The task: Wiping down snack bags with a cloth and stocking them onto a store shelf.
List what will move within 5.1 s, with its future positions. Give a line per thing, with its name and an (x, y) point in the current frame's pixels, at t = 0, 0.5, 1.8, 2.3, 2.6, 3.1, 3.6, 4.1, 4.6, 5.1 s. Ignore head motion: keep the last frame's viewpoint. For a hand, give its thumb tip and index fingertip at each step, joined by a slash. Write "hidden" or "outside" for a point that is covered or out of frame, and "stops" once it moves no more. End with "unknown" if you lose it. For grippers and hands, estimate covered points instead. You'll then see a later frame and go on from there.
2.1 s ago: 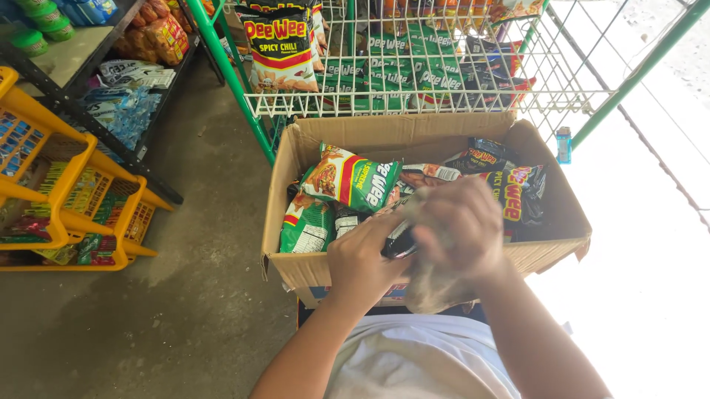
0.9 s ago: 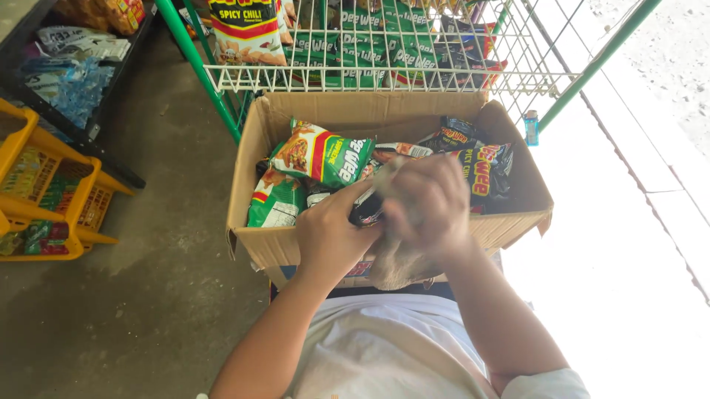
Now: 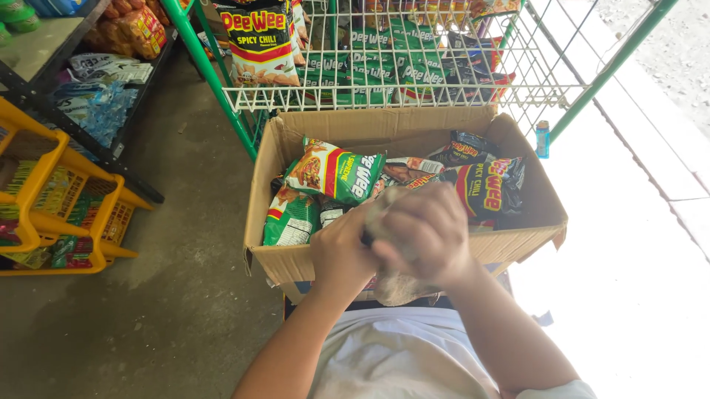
black PeeWee Spicy Chili snack bag: (377, 225) (375, 228) (409, 207) (389, 216) (398, 202) (404, 201) (389, 211) stops
gray-brown wiping cloth: (394, 255) (395, 262) (451, 248) (417, 267) (403, 264) (385, 261) (432, 269) stops
left hand: (393, 227)/(381, 207) (394, 229)/(383, 206) (401, 232)/(386, 202) (392, 231)/(385, 201) (394, 230)/(383, 200) (388, 231)/(383, 199) (396, 231)/(382, 198) (398, 232)/(383, 199) (404, 233)/(385, 197) (399, 234)/(389, 195)
right hand: (371, 241)/(383, 214) (374, 242)/(385, 214) (472, 150)/(482, 148) (406, 210)/(419, 189) (388, 243)/(400, 225) (372, 265)/(384, 246) (404, 225)/(409, 180) (400, 230)/(397, 220) (392, 220)/(395, 214) (398, 213)/(399, 205)

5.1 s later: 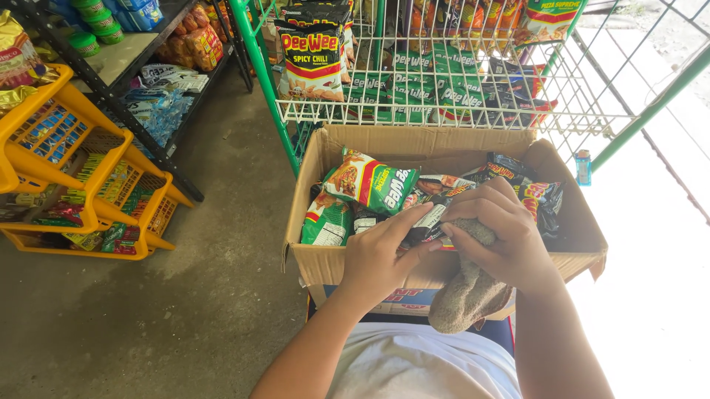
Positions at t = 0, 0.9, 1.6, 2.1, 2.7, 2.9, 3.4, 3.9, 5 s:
black PeeWee Spicy Chili snack bag: (430, 223) (434, 217) (429, 210) (421, 210) (433, 200) (426, 206) (417, 247) (425, 225) (429, 218)
gray-brown wiping cloth: (468, 284) (453, 275) (484, 268) (489, 283) (473, 272) (473, 275) (435, 279) (471, 270) (491, 273)
left hand: (437, 246)/(430, 207) (427, 237)/(425, 204) (398, 222)/(405, 190) (387, 218)/(396, 183) (460, 254)/(433, 131) (436, 232)/(426, 171) (421, 249)/(438, 201) (407, 244)/(410, 197) (384, 225)/(384, 210)
right hand: (439, 224)/(441, 217) (464, 203)/(468, 187) (505, 180)/(489, 160) (454, 235)/(447, 199) (458, 223)/(460, 189) (446, 220)/(451, 185) (495, 248)/(468, 201) (500, 205)/(519, 178) (471, 224)/(481, 193)

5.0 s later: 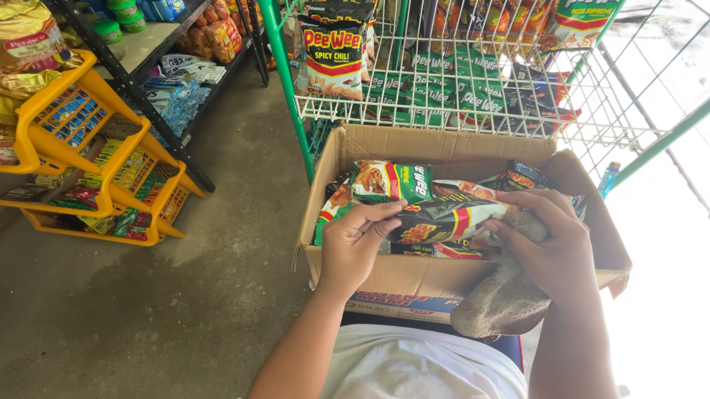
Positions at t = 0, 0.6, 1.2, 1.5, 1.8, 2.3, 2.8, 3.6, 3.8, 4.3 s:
black PeeWee Spicy Chili snack bag: (446, 223) (439, 235) (405, 222) (411, 226) (417, 225) (412, 224) (463, 201) (423, 221) stops
gray-brown wiping cloth: (507, 283) (490, 264) (416, 275) (437, 273) (444, 267) (437, 272) (405, 275) (490, 271) stops
left hand: (400, 227)/(401, 211) (403, 221)/(405, 213) (405, 220)/(409, 223) (392, 217)/(401, 218) (380, 206)/(391, 206) (379, 212)/(390, 210) (382, 212)/(392, 209) (355, 210)/(361, 204) stops
right hand: (488, 231)/(500, 200) (536, 224)/(538, 186) (396, 217)/(416, 189) (424, 199)/(444, 183) (452, 190)/(466, 175) (434, 193)/(445, 178) (384, 224)/(393, 197) (513, 195)/(498, 175) (497, 210)/(486, 183) (496, 210)/(487, 194)

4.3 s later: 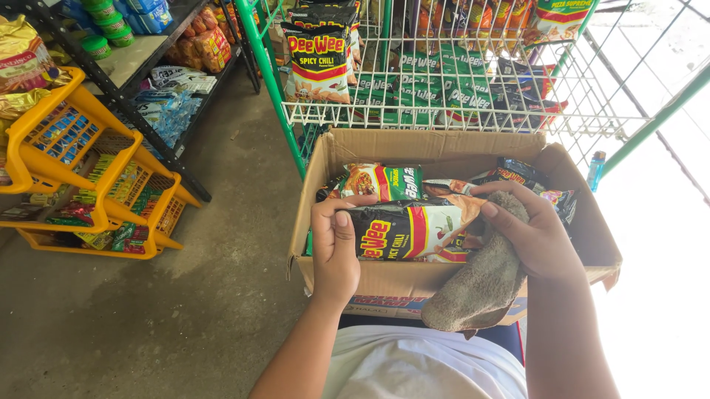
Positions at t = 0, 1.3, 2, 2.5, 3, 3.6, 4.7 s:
black PeeWee Spicy Chili snack bag: (413, 228) (433, 226) (436, 222) (423, 214) (427, 228) (419, 220) (414, 222)
gray-brown wiping cloth: (483, 274) (485, 283) (480, 276) (446, 267) (447, 258) (455, 250) (442, 267)
left hand: (343, 216)/(353, 210) (443, 238)/(439, 200) (440, 237)/(434, 199) (429, 225)/(422, 202) (423, 238)/(429, 212) (422, 226)/(411, 199) (422, 225)/(424, 217)
right hand: (486, 208)/(476, 192) (467, 236)/(461, 209) (469, 215)/(473, 209) (446, 228)/(461, 188) (489, 160)/(475, 173) (490, 201)/(522, 155) (428, 230)/(446, 178)

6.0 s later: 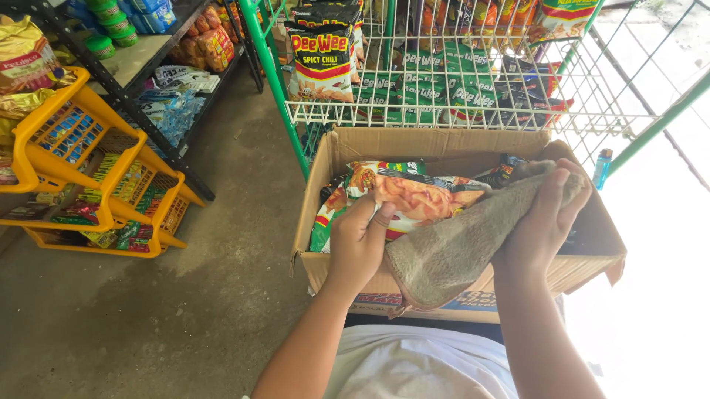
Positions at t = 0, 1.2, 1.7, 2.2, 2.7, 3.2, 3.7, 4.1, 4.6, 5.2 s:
black PeeWee Spicy Chili snack bag: (419, 202) (408, 215) (401, 197) (381, 193) (384, 197) (405, 219) (410, 224) (417, 215) (383, 201) (385, 172)
gray-brown wiping cloth: (466, 244) (443, 264) (438, 251) (416, 268) (419, 267) (470, 263) (443, 257) (464, 258) (440, 231) (405, 272)
left hand: (392, 210)/(395, 205) (393, 206)/(396, 195) (365, 188)/(368, 170) (344, 192)/(343, 175) (351, 190)/(340, 169) (428, 243)/(403, 169) (417, 240)/(407, 204) (414, 227)/(400, 195) (375, 201)/(377, 196) (342, 179)/(359, 199)
right hand: (562, 178)/(561, 167) (436, 222)/(459, 158) (480, 186)/(498, 147) (403, 214)/(425, 165) (391, 235)/(425, 164) (456, 235)/(415, 193) (435, 250)/(455, 183) (467, 200)/(467, 163) (422, 188)/(406, 144) (371, 243)/(368, 211)

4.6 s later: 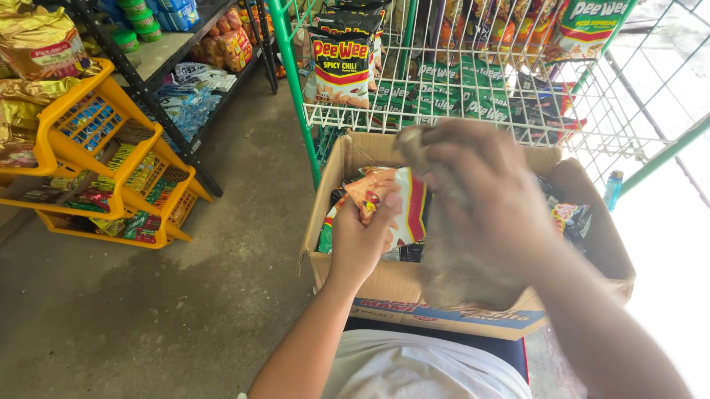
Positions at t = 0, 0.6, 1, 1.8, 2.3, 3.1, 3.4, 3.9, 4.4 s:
black PeeWee Spicy Chili snack bag: (397, 206) (401, 177) (396, 189) (403, 181) (408, 186) (406, 202) (409, 202) (426, 202) (443, 205)
gray-brown wiping cloth: (455, 238) (415, 277) (424, 267) (414, 277) (412, 277) (434, 277) (434, 274) (436, 275) (455, 269)
left hand: (390, 205)/(391, 201) (358, 182)/(373, 202) (358, 190)/(374, 201) (362, 191)/(379, 202) (368, 192)/(383, 208) (372, 202)/(387, 209) (380, 203)/(393, 208) (403, 209)/(407, 187) (412, 220)/(426, 197)
right hand: (439, 195)/(427, 151) (383, 246)/(383, 215) (421, 229)/(422, 213) (411, 239)/(392, 223) (399, 242)/(390, 234) (452, 223)/(451, 212) (446, 219)/(448, 208) (459, 206)/(465, 190) (499, 192)/(506, 176)

